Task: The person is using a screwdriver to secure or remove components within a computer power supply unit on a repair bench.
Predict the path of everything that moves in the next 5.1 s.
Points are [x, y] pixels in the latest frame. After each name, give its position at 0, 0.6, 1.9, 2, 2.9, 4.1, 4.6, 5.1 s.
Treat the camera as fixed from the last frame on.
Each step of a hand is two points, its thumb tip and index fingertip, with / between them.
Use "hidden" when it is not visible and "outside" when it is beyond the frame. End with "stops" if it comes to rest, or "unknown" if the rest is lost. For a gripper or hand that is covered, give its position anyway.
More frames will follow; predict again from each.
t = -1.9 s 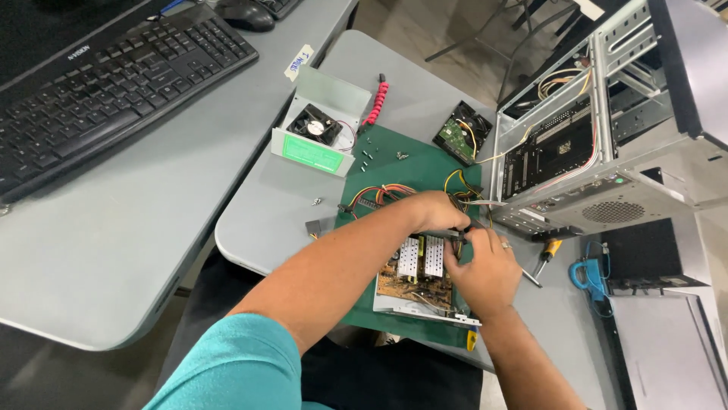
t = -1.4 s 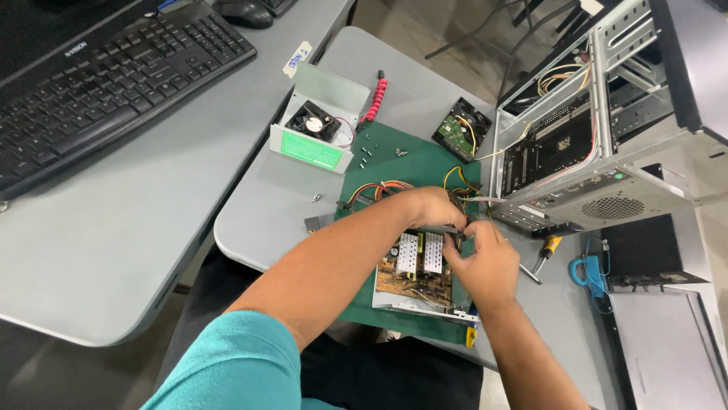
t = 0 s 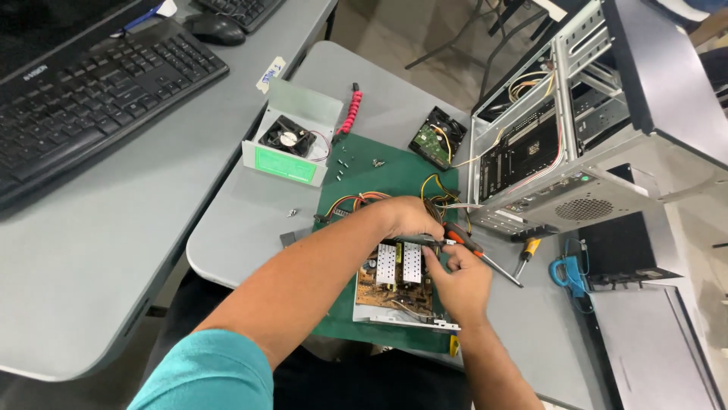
right hand: [428, 253]/[440, 253] [425, 246]/[445, 248] [433, 242]/[440, 259] [434, 241]/[443, 260] [432, 252]/[435, 262] [431, 255]/[441, 267] [432, 255]/[439, 265] [450, 255]/[441, 261]

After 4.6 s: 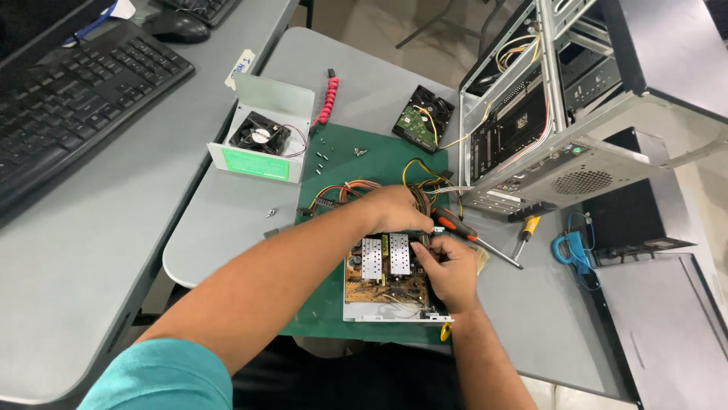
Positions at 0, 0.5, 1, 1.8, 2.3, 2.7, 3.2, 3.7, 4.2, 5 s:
left hand: [436, 227]/[411, 221] [431, 227]/[410, 221] [439, 228]/[408, 229] [443, 227]/[416, 225] [435, 220]/[409, 228] [436, 231]/[417, 231] [432, 226]/[408, 228] [436, 223]/[411, 229] [426, 230]/[422, 224] [430, 228]/[429, 219]
right hand: [416, 244]/[425, 254] [434, 242]/[426, 250] [436, 238]/[430, 246] [434, 245]/[430, 241] [439, 244]/[431, 249] [439, 243]/[433, 244] [439, 241]/[433, 261] [437, 241]/[432, 259] [434, 244]/[426, 249] [438, 235]/[429, 251]

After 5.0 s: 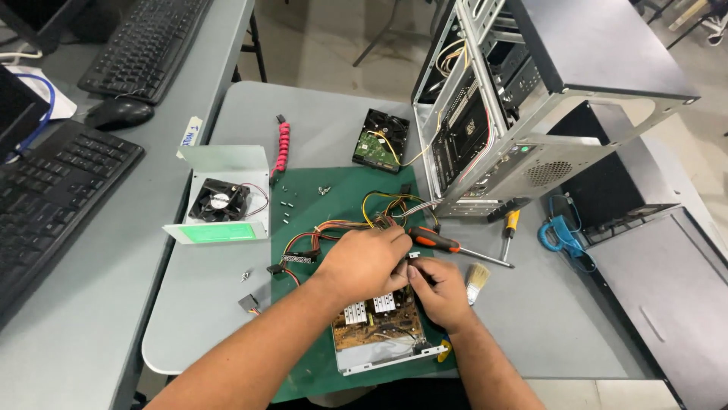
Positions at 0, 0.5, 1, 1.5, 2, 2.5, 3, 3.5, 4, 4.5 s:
left hand: [400, 261]/[399, 252] [396, 270]/[391, 266] [392, 296]/[397, 291] [391, 293]/[393, 286] [398, 270]/[403, 267] [408, 264]/[414, 263] [427, 251]/[434, 249] [412, 263]/[427, 261] [392, 271]/[391, 254] [384, 253]/[377, 246]
right hand: [412, 264]/[408, 282] [412, 265]/[409, 282] [402, 275]/[406, 284] [407, 274]/[415, 292] [403, 285]/[417, 297] [406, 281]/[410, 289] [408, 276]/[408, 286] [407, 275]/[410, 285] [405, 277]/[409, 285] [402, 279]/[406, 286]

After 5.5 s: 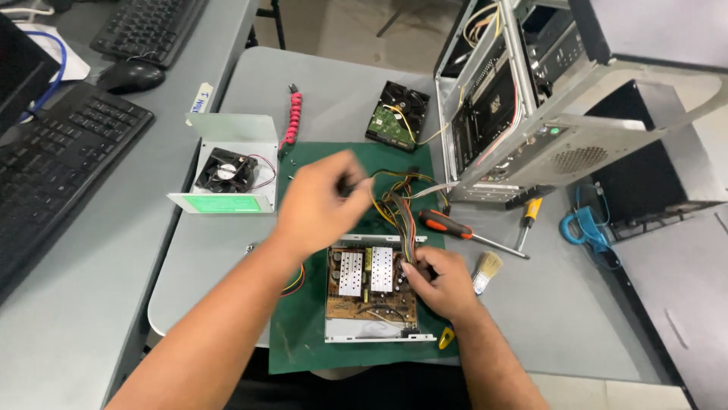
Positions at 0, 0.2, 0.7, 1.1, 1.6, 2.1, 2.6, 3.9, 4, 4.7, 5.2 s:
brown power supply circuit board with heatsinks: [371, 282] [372, 283] [371, 279] [371, 279] [371, 279] [370, 291] [375, 284] [389, 272] [387, 271] [373, 279] [370, 279]
grey metal power supply base casing: [375, 290] [375, 290] [371, 289] [373, 290] [376, 294] [377, 296] [380, 302] [377, 300] [377, 299] [376, 304] [374, 307]
bundle of multicolored power cables: [402, 213] [403, 213] [407, 206] [415, 208] [424, 207] [416, 217] [438, 209] [471, 213] [466, 219] [428, 219] [420, 216]
left hand: [367, 188]/[355, 192] [310, 270]/[309, 257] [330, 336]/[327, 326] [327, 332]/[328, 327] [329, 335]/[326, 331] [330, 338]/[321, 334] [323, 340]/[311, 341] [323, 337]/[310, 341] [321, 337]/[310, 340] [330, 342]/[323, 336] [336, 335]/[325, 335]
right hand: [404, 262]/[418, 275] [404, 259]/[419, 277] [412, 260]/[409, 266] [415, 263]/[412, 268] [422, 271]/[416, 271] [416, 281]/[412, 277] [426, 283]/[424, 280] [440, 288]/[440, 283] [435, 286]/[436, 283] [418, 278]/[419, 277] [416, 274]/[417, 273]

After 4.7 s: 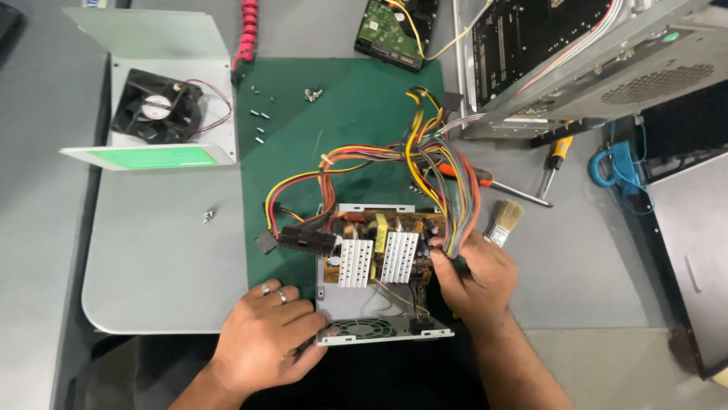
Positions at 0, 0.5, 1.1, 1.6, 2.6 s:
brown power supply circuit board with heatsinks: [378, 251] [374, 251] [371, 256] [387, 246] [429, 231]
grey metal power supply base casing: [381, 277] [379, 278] [380, 283] [367, 294] [353, 307]
bundle of multicolored power cables: [449, 171] [438, 166] [439, 173] [419, 175] [419, 171]
left hand: [330, 334]/[320, 326] [337, 325]/[322, 322] [341, 320]/[323, 324] [338, 324]/[326, 327] [340, 316]/[332, 317]
right hand: [436, 249]/[436, 246] [434, 245]/[433, 242] [432, 257]/[439, 246] [428, 240]/[436, 232] [463, 236]/[451, 229]

